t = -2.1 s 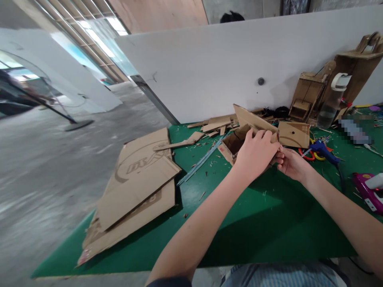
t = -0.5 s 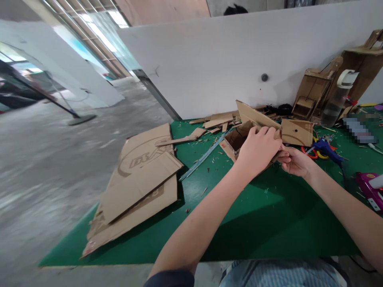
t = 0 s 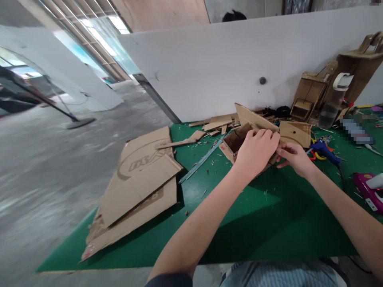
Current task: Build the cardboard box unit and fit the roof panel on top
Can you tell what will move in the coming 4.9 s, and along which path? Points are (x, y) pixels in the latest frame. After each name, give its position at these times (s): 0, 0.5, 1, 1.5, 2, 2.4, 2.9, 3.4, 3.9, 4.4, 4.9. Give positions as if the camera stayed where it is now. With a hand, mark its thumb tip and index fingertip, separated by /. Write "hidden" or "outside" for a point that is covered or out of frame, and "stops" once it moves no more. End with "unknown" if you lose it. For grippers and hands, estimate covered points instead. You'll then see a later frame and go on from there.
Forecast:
cardboard frame with two tall walls: (250, 120) (250, 120) (250, 120) (250, 120) (250, 119) (250, 119) (250, 118) (248, 107) (248, 113) (252, 119) (250, 100)
small open cardboard box: (239, 140) (239, 139) (240, 138) (240, 138) (240, 138) (240, 138) (239, 138) (247, 135) (251, 148) (249, 147) (254, 152)
black cord: hidden (270, 156) (272, 154) (271, 155) (271, 156) (272, 154) (259, 146) (247, 139) (247, 139) (247, 139) (250, 146)
left hand: (269, 144)/(273, 141) (265, 144)/(272, 133) (264, 145)/(271, 137) (266, 148)/(272, 140) (268, 148)/(274, 140) (268, 148)/(274, 141) (269, 147)/(274, 141) (272, 152)/(278, 147) (276, 166)/(280, 155) (271, 171)/(272, 174) (261, 117)/(264, 114)
right hand: (275, 150)/(276, 152) (276, 153)/(275, 150) (276, 151)/(276, 152) (273, 149)/(278, 149) (273, 149)/(277, 148) (277, 149)/(283, 141) (275, 147)/(278, 141) (277, 152)/(278, 143) (283, 160)/(275, 150) (273, 163)/(270, 140) (275, 153)/(272, 139)

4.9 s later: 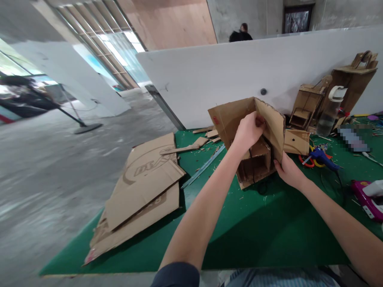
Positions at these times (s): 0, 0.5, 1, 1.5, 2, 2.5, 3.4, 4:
cardboard frame with two tall walls: (251, 110) (254, 109) (249, 107) (254, 109) (261, 121) (253, 116) (253, 120) (252, 114)
small open cardboard box: (254, 162) (254, 162) (254, 162) (254, 162) (254, 162) (252, 161) (252, 160) (254, 152)
black cord: (251, 153) (250, 152) (245, 151) (250, 154) (252, 155) (252, 167) stops
left hand: (262, 126)/(265, 124) (261, 125)/(262, 125) (257, 121)/(258, 119) (260, 120)/(261, 120) (259, 117)/(259, 113) (270, 144)/(259, 129) (268, 158)/(261, 131) (265, 144)/(256, 123)
right hand: (275, 160)/(272, 146) (274, 161)/(270, 146) (273, 164)/(272, 151) (276, 163)/(275, 162) (276, 164)/(276, 162) (275, 164)/(275, 162) (274, 164)/(275, 162) (272, 170)/(278, 174)

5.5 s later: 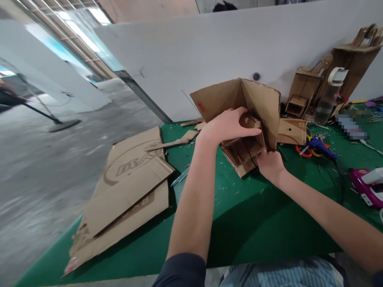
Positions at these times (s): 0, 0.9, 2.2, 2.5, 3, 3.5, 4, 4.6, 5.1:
cardboard panel with a hole: (292, 132) (292, 132) (292, 132) (292, 132) (292, 132) (292, 132) (292, 132) (291, 127) (300, 108)
left hand: (261, 131)/(249, 114) (262, 130)/(248, 113) (260, 131)/(249, 114) (261, 131)/(249, 115) (262, 132)/(250, 116) (264, 135)/(253, 119) (265, 138)/(255, 120) (266, 145)/(255, 121) (250, 125)/(247, 126)
right hand: (263, 159)/(261, 159) (266, 160)/(263, 155) (263, 161)/(260, 153) (265, 159)/(261, 153) (263, 158)/(261, 154) (265, 160)/(262, 156) (267, 164)/(261, 161) (289, 139)/(286, 137) (303, 115)/(298, 107)

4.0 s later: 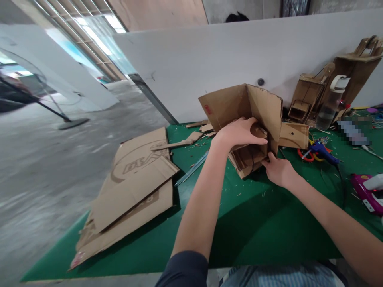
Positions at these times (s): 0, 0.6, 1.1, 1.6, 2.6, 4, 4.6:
cardboard frame with two tall walls: (250, 110) (248, 107) (248, 107) (248, 107) (248, 107) (251, 106) (257, 96)
small open cardboard box: (250, 150) (251, 152) (247, 149) (247, 149) (247, 149) (251, 140) (245, 129)
cardboard panel with a hole: (294, 136) (294, 131) (303, 113) (313, 50) (307, 44) (280, 78) (281, 77)
black cord: (253, 163) (262, 160) stops
left hand: (268, 142)/(259, 123) (269, 148)/(259, 124) (255, 128)/(252, 129) (202, 87)/(202, 87) (243, 140)/(227, 118) (251, 152)/(235, 133) (242, 138)/(226, 120)
right hand: (269, 167)/(264, 164) (292, 142)/(288, 141) (305, 119)/(301, 112) (324, 85)/(328, 82) (315, 84)/(317, 82) (282, 107)/(293, 97) (281, 108)/(292, 98)

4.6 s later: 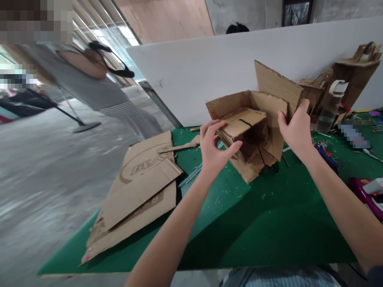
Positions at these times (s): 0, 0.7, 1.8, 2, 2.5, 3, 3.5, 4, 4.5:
cardboard frame with two tall walls: (254, 104) (251, 108) (249, 119) (250, 119) (272, 128) (250, 102) (248, 117) stops
small open cardboard box: (244, 133) (248, 139) (253, 153) (253, 152) (243, 124) (246, 136) (252, 152) stops
left hand: (241, 142)/(227, 125) (245, 147)/(231, 130) (252, 166)/(240, 146) (251, 165)/(238, 142) (236, 135)/(219, 108) (240, 145)/(224, 120) (249, 161)/(238, 141) (248, 165)/(238, 145) (249, 171)/(232, 143)

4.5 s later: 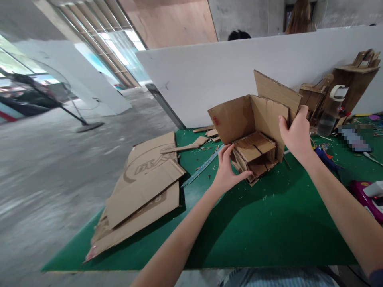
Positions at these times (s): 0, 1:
left hand: (251, 171)/(235, 144) (261, 185)/(258, 196)

